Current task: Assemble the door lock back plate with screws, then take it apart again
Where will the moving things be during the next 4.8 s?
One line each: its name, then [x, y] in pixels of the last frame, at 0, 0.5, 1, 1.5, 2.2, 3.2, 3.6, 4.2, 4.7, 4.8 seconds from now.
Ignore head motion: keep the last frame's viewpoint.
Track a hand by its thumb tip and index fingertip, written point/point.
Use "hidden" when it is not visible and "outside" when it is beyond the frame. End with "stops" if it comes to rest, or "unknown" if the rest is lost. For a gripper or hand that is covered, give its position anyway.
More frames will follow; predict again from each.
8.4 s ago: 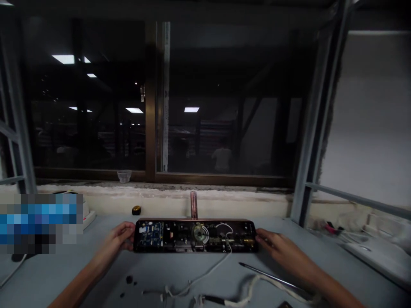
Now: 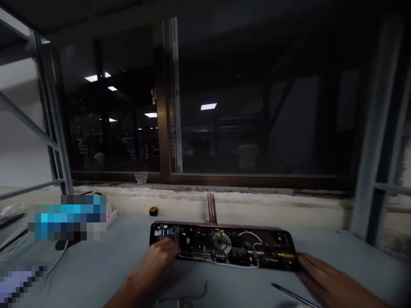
left hand: [174, 250]/[178, 261] [173, 251]/[175, 262] [174, 249]/[177, 255] [174, 249]/[174, 257] [172, 245]/[178, 238] [172, 246]/[175, 219] [170, 245]/[175, 221] [175, 246]/[175, 222] [173, 243]/[174, 225] [176, 240]/[174, 224]
right hand: [298, 272]/[287, 261] [296, 273]/[287, 261] [298, 274]/[288, 264] [298, 273]/[288, 264] [299, 272]/[287, 261] [299, 272]/[289, 267] [299, 273]/[289, 269] [299, 272]/[289, 268] [299, 272]/[292, 273] [299, 272]/[292, 272]

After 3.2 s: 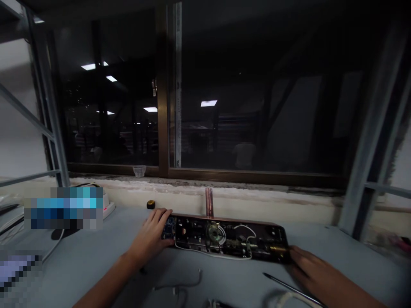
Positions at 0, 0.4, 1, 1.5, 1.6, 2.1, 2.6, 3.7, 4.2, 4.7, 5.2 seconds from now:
left hand: [169, 237]/[173, 212] [167, 236]/[172, 213] [172, 237]/[172, 214] [170, 234]/[171, 217] [173, 232]/[172, 216] [170, 238]/[174, 213] [169, 238]/[175, 214] [192, 262]/[196, 268] [196, 242]/[199, 246] [197, 245]/[198, 247] [198, 246]/[198, 247]

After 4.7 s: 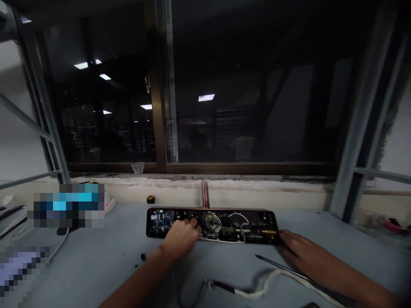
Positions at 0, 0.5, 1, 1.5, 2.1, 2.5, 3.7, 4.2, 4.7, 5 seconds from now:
right hand: [279, 245]/[274, 244] [278, 245]/[274, 246] [278, 244]/[276, 247] [278, 245]/[275, 247] [284, 225]/[274, 219] [218, 205]/[220, 211] [220, 206]/[223, 212] stops

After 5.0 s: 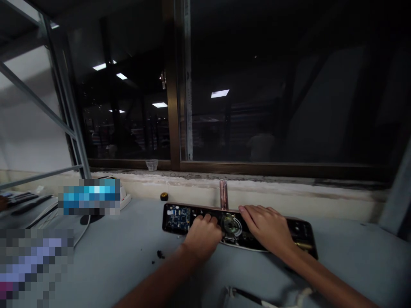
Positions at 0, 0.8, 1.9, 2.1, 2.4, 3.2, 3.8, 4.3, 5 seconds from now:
left hand: [218, 233]/[216, 235] [221, 236]/[219, 238] [208, 234]/[214, 234] [182, 232]/[190, 234] [179, 239]/[180, 240] [179, 225]/[178, 230] [180, 225]/[180, 232] stops

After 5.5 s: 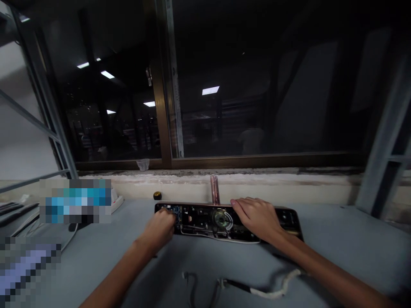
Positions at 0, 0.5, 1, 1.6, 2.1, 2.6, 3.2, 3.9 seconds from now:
left hand: [170, 225]/[172, 228] [170, 225]/[171, 227] [172, 225]/[173, 229] [171, 225]/[174, 228] [171, 227]/[174, 227] [168, 225]/[172, 226] [172, 226]/[173, 224] [174, 225]/[173, 220]

